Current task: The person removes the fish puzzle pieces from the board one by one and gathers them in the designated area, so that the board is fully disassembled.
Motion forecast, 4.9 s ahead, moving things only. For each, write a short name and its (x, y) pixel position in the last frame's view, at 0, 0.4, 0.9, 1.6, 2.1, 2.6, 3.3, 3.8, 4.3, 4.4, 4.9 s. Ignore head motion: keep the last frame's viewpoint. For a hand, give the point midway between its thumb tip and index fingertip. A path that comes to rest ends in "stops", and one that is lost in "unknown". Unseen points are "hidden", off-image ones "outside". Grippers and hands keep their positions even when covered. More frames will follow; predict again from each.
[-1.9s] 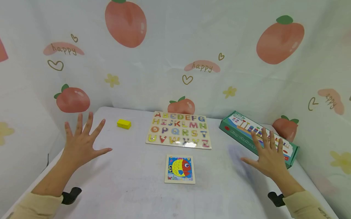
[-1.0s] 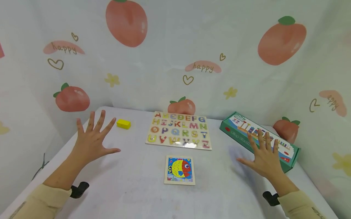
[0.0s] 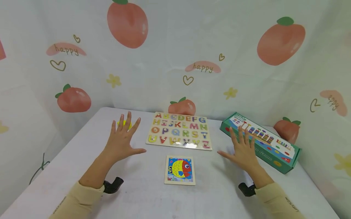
blue corner jigsaw piece: (172, 161) (172, 161) (172, 161) (172, 161) (172, 161) (172, 161) (172, 160) (173, 159) (188, 159) (192, 159) (204, 160)
left hand: (140, 136) (154, 147) (166, 154) (168, 163) stops
right hand: (224, 140) (213, 138) (190, 142) (170, 157) (171, 163) (169, 162) (170, 159) (173, 158) (189, 155) (192, 156) (203, 157)

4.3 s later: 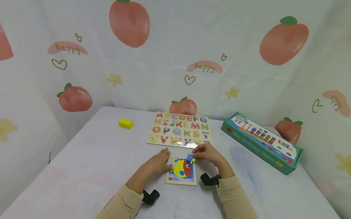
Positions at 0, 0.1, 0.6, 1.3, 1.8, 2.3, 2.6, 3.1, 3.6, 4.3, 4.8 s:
blue corner jigsaw piece: (190, 159) (193, 159) (205, 160) stops
right hand: (190, 155) (194, 156) (204, 157) (204, 159) (202, 156) (183, 160) (180, 163) (178, 163) (178, 162) (181, 162) (181, 160)

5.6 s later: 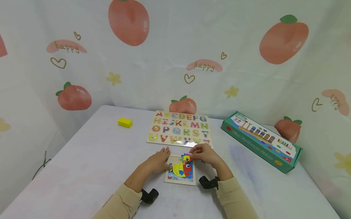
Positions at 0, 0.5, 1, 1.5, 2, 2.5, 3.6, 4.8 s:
yellow jigsaw piece with red fin: (186, 158) (207, 158) (214, 159) (214, 160) (215, 160) (214, 160) hidden (217, 161)
right hand: (189, 156) (208, 156) (216, 157) (216, 160) (216, 159) (215, 160) (203, 159) (185, 165)

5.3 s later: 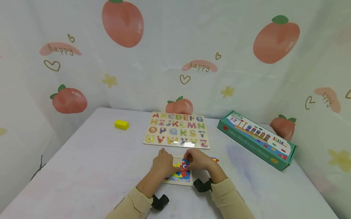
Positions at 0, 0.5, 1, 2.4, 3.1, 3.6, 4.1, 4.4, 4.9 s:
blue and red fish-eye jigsaw piece: (185, 163) (186, 163) (185, 162) (215, 159) (224, 161) stops
right hand: (183, 166) (182, 165) (182, 163) (214, 155) (222, 157) stops

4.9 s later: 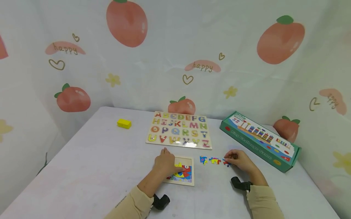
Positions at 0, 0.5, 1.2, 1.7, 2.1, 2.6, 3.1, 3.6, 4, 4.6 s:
black and yellow fish-tail jigsaw piece: hidden (171, 169) (171, 169) (171, 169) (171, 167) (171, 167) (172, 166) (178, 162) (190, 163) (204, 170)
left hand: (175, 165) (171, 161) (167, 166) stops
right hand: (224, 160) (225, 156) (192, 154) (171, 164) (169, 169) (170, 169) (172, 166) (178, 160) (191, 162) (205, 168)

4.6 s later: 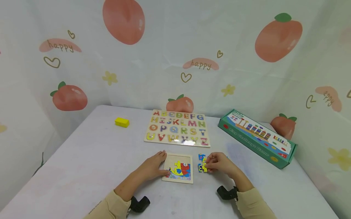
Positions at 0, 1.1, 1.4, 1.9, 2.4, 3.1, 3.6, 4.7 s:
yellow fish-body jigsaw piece: (178, 167) (178, 167) (178, 167) (178, 167) (178, 167) (178, 165) (178, 164) (209, 165)
right hand: (204, 166) (205, 168) (204, 168) (201, 166) (180, 165) (177, 166) (177, 164) (210, 164)

